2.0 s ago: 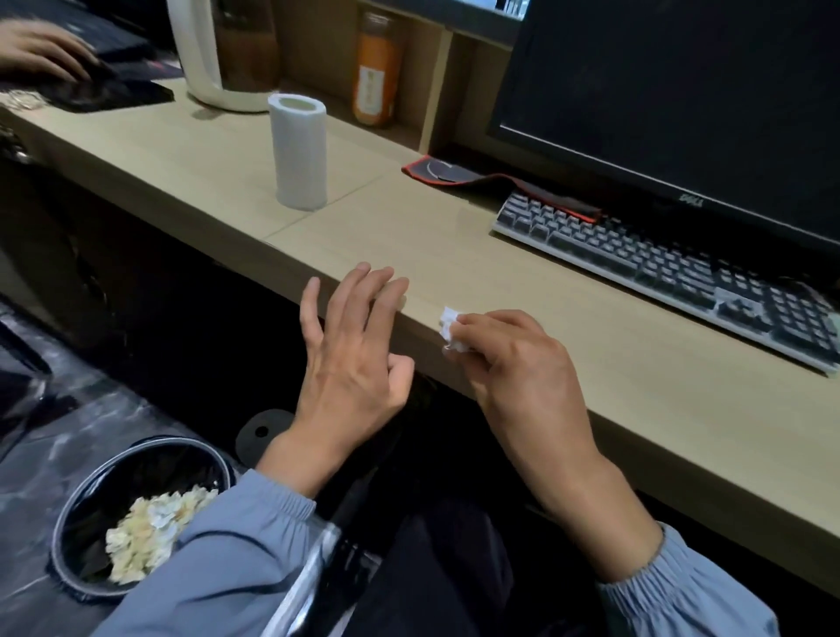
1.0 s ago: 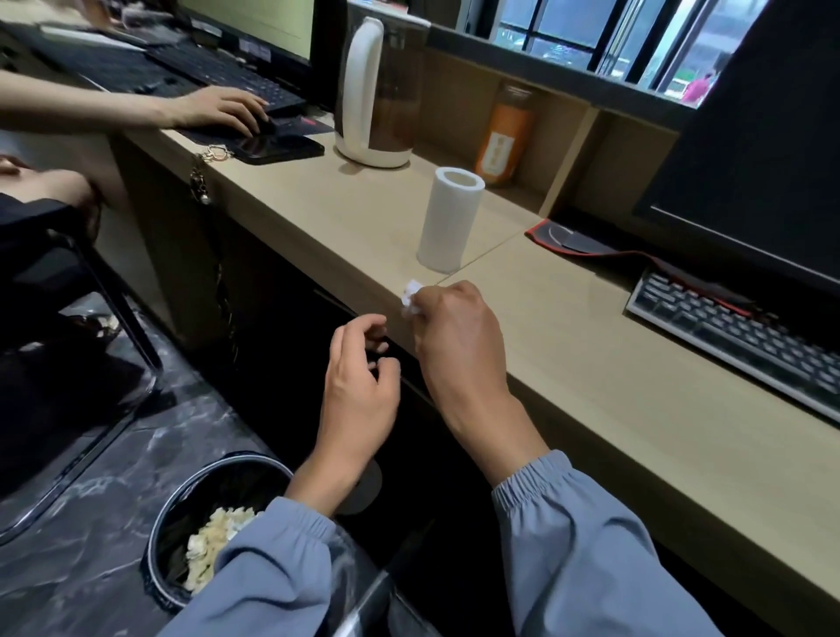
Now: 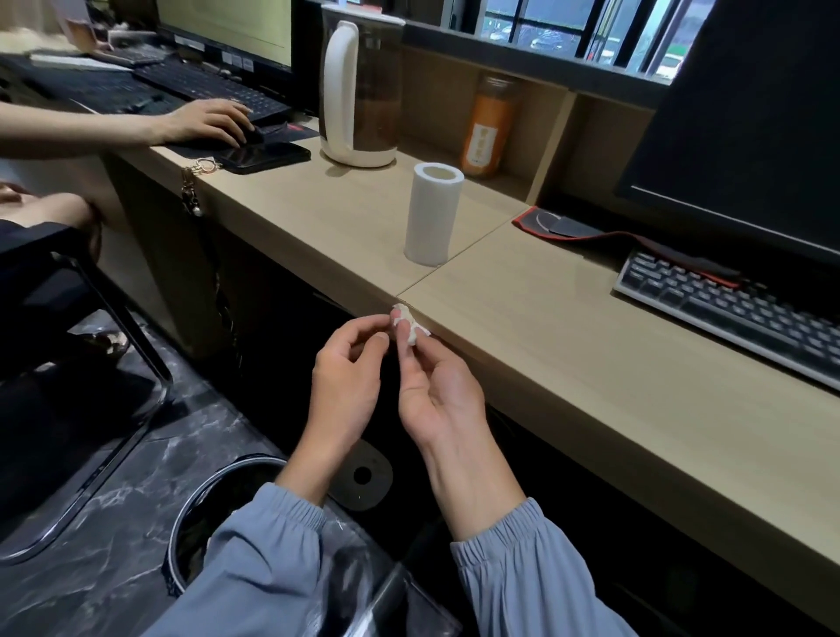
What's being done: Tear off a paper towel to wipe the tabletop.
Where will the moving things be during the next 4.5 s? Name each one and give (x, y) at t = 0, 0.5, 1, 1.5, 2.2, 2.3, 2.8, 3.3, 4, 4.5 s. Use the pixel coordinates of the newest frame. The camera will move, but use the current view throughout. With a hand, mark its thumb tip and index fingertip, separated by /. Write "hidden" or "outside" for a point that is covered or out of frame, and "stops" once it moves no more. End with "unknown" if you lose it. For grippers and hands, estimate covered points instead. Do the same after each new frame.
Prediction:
crumpled white paper towel: (407, 324) (515, 390) (753, 542) outside outside outside outside outside outside outside
left hand: (378, 335)/(391, 319) (457, 384)/(488, 333) (635, 474)/(702, 429) outside outside outside outside outside outside outside
right hand: (400, 333)/(394, 323) (515, 404)/(498, 390) (769, 566)/(717, 527) outside outside outside outside outside outside outside

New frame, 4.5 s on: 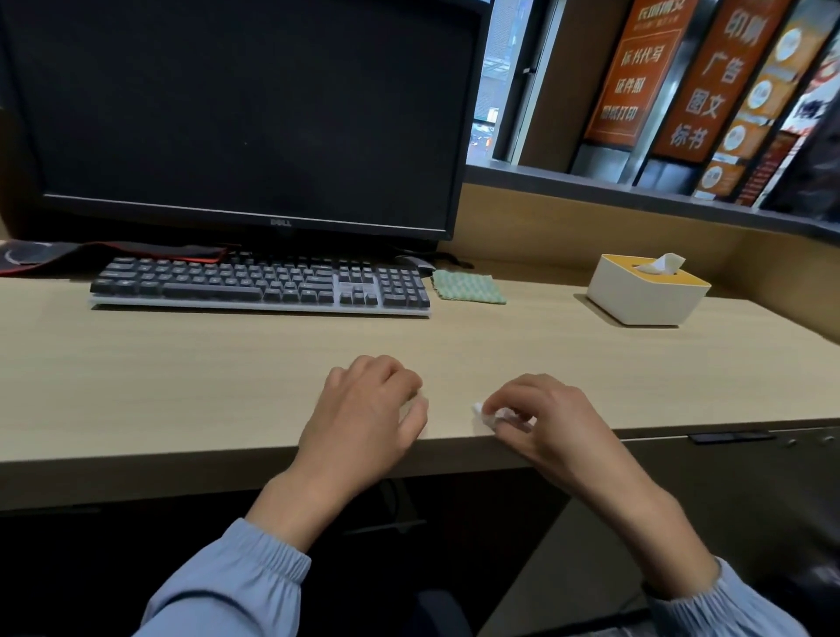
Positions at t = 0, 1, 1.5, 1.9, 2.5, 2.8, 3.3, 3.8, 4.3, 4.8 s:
crumpled white paper towel: (496, 416) (501, 422) (486, 422) (528, 430) (512, 384) (525, 409) (542, 405) (542, 396) (452, 403) (447, 393)
left hand: (421, 398)/(417, 388) (420, 398)/(412, 385) (420, 396)/(413, 382) (421, 399)/(421, 395) (433, 405)/(434, 402) (434, 405)/(435, 398) (433, 407)/(432, 399) (434, 408)/(432, 401) (434, 408)/(430, 396) (369, 365)/(373, 357)
right hand: (496, 424)/(485, 420) (510, 437)/(506, 423) (494, 429)/(482, 423) (540, 430)/(530, 428) (525, 384)/(519, 401) (540, 423)/(535, 438) (560, 420)/(553, 432) (561, 404)/(552, 415) (481, 432)/(468, 436) (467, 418)/(457, 419)

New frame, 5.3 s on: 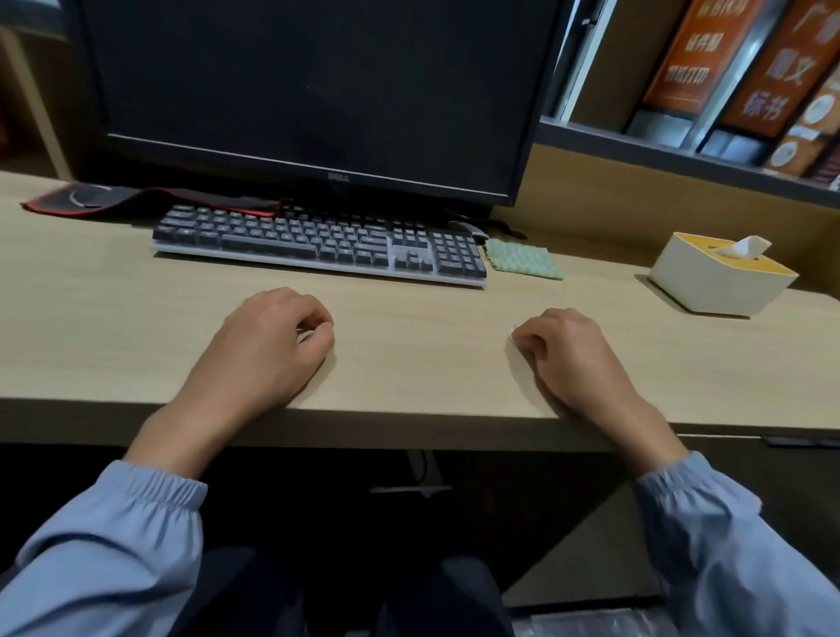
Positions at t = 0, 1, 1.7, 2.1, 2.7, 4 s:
crumpled white paper towel: (514, 332) (350, 371) (323, 332) (247, 338) hidden hidden
left hand: (328, 323)/(328, 325) (306, 312)/(311, 310) (240, 292)/(254, 286) (115, 319)/(129, 319) (101, 309)/(119, 313) outside
right hand: (525, 337)/(513, 344) (380, 405)/(368, 407) (349, 350)/(333, 359) (270, 358)/(263, 374) (279, 307)/(271, 325) (178, 263)/(162, 281)

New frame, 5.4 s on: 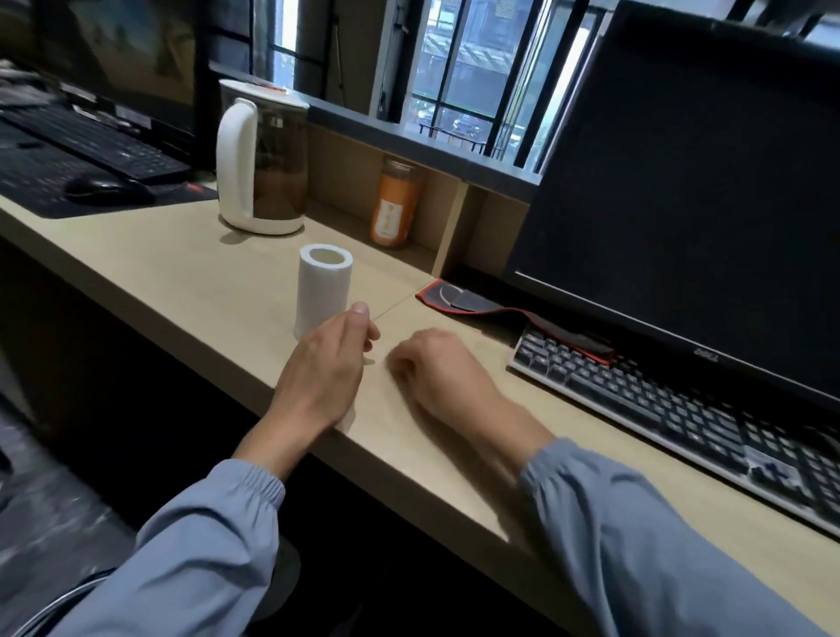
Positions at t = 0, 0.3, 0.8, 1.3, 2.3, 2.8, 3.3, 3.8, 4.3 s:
crumpled white paper towel: hidden hidden (525, 461) (594, 581) (336, 582) outside outside outside outside
left hand: (356, 302)/(380, 339) (354, 300)/(377, 333) (394, 340)/(388, 364) (564, 553)/(595, 557) (323, 592)/(333, 575) outside/(202, 631) outside outside outside
right hand: (414, 373)/(403, 382) (404, 356)/(393, 364) (533, 474)/(542, 498) (636, 612)/(621, 584) (345, 611)/(345, 577) outside outside outside outside

